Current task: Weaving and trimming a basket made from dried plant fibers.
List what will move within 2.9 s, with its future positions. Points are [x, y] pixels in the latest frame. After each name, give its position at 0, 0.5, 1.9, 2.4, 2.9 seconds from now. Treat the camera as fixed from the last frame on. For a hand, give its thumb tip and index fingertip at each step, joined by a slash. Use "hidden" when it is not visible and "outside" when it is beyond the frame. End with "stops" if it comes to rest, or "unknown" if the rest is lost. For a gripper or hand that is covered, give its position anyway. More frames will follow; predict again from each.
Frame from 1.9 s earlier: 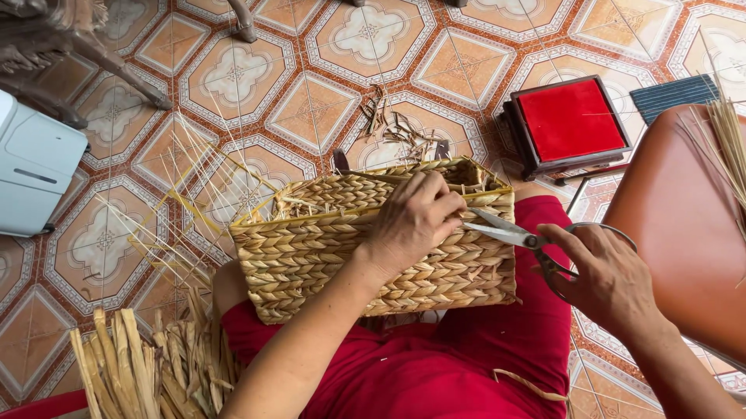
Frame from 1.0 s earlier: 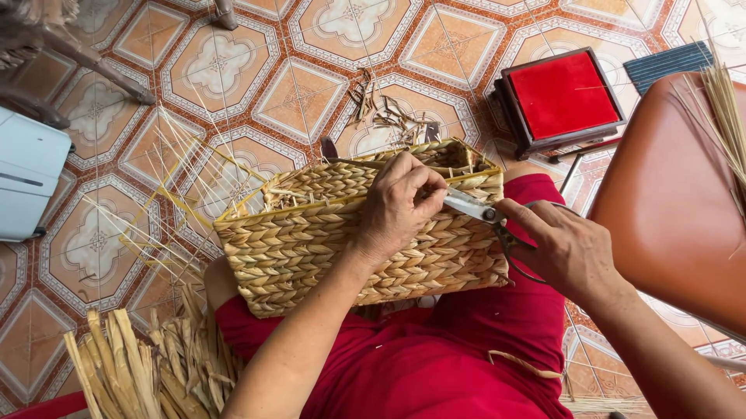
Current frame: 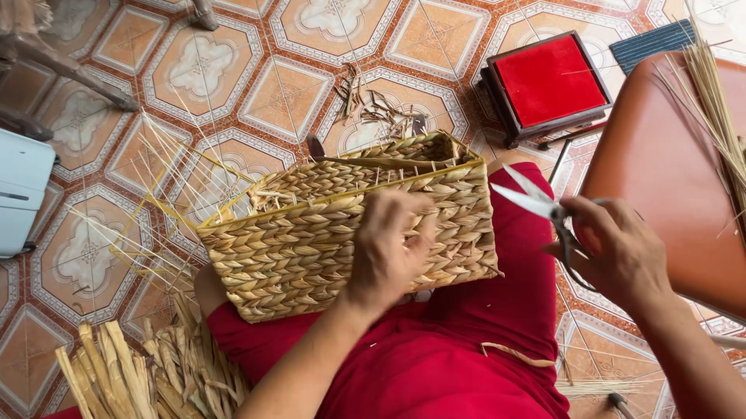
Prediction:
large metal scissors: [557, 213] [533, 264] [559, 292] [571, 287] hidden
left hand: [438, 221]/[426, 206] [480, 251]/[471, 246] [496, 276]/[489, 270] [491, 309]/[485, 299] [258, 324]/[249, 318]
right hand: [547, 248]/[562, 206] [547, 284]/[540, 250] [560, 311]/[561, 279] [575, 310]/[572, 281] [595, 257]/[583, 227]

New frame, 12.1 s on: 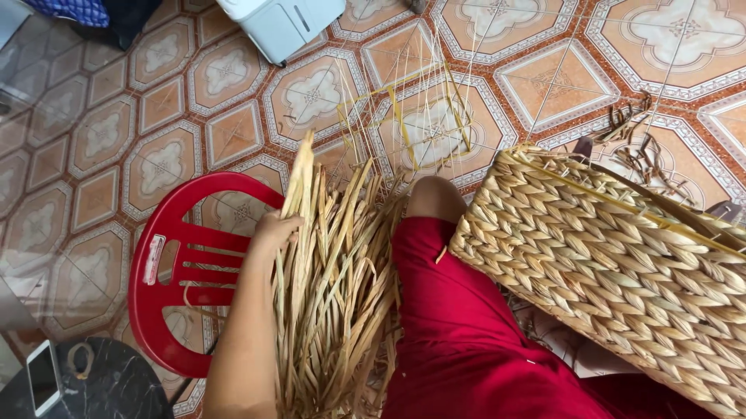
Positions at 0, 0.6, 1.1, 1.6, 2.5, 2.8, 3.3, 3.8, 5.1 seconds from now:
large metal scissors: hidden hidden outside outside outside outside [673, 382] outside outside
small bunch of dried fiber stalks: [293, 215] [52, 23] [367, 55] [377, 94] [371, 122] [344, 109] [368, 127] [517, 246] [543, 309]
left hand: [300, 221]/[297, 222] [23, 19]/[45, 10] outside [338, 45]/[355, 15] [341, 96]/[351, 71] [311, 83]/[320, 53] [352, 102]/[359, 81] [530, 265]/[542, 273] [563, 323]/[559, 330]

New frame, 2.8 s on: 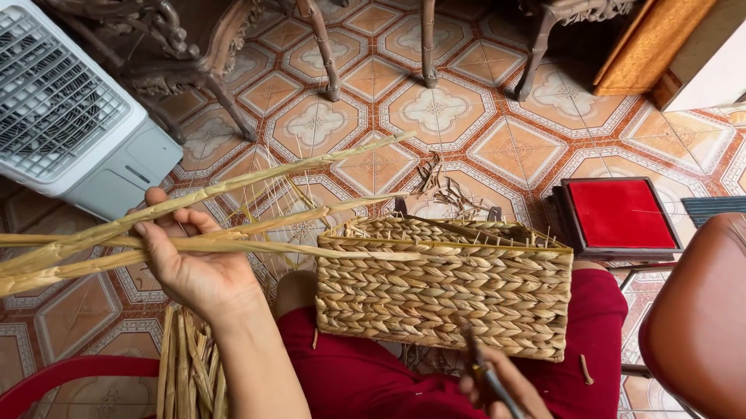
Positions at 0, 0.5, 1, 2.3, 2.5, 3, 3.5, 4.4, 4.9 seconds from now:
large metal scissors: [480, 370] [476, 321] [536, 309] [535, 329] [520, 323] [528, 324] [510, 334] [733, 342] outside
small bunch of dried fiber stalks: [175, 233] [195, 239] [350, 277] [399, 315] [408, 317] [404, 318] [419, 326] [385, 308] [433, 325]
left hand: [137, 226]/[142, 203] [174, 227]/[178, 212] [361, 286]/[376, 288] [414, 318]/[418, 325] [421, 325]/[428, 322] [421, 326]/[430, 312] [430, 339]/[436, 330] [394, 316]/[396, 312] [440, 331]/[449, 321]
right hand: [503, 396]/[480, 345] [486, 350]/[470, 319] [541, 358]/[529, 292] [532, 367]/[525, 311] [517, 370]/[516, 317] [522, 364]/[521, 319] [504, 380]/[504, 330] [712, 364]/outside [531, 318]/[523, 299]

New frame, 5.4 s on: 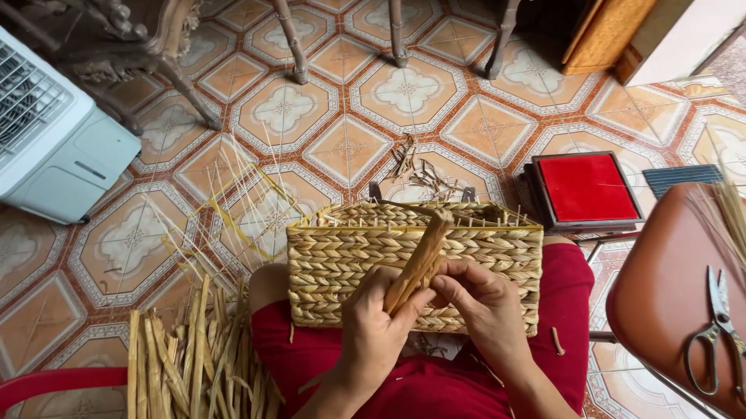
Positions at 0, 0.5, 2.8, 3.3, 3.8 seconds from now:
small bunch of dried fiber stalks: [408, 285] [414, 276] [266, 247] [408, 265] [442, 285]
left hand: [428, 291]/[409, 289] [426, 286]/[416, 287] [298, 246]/[297, 253] [418, 269]/[442, 248] [442, 299]/[450, 288]
right hand: [440, 280]/[435, 275] [436, 284]/[438, 279] [704, 264]/[677, 269] [514, 234]/[498, 234] [451, 271]/[452, 254]

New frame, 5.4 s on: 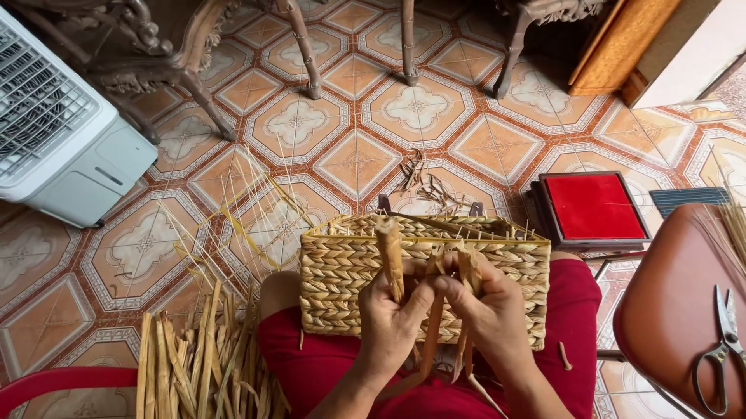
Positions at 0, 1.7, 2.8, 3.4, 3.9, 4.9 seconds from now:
small bunch of dried fiber stalks: [434, 291] [214, 264] [463, 283] [455, 291] [461, 293] [470, 272]
left hand: [435, 283]/[434, 275] [225, 246]/[241, 251] [410, 295]/[411, 274] [421, 284]/[419, 275] [424, 286]/[418, 284] [400, 281]/[403, 284]
right hand: [443, 281]/[441, 265] [684, 262]/[671, 223] [439, 277]/[432, 262] [441, 280]/[446, 264] [451, 272]/[450, 268] [477, 248]/[466, 260]

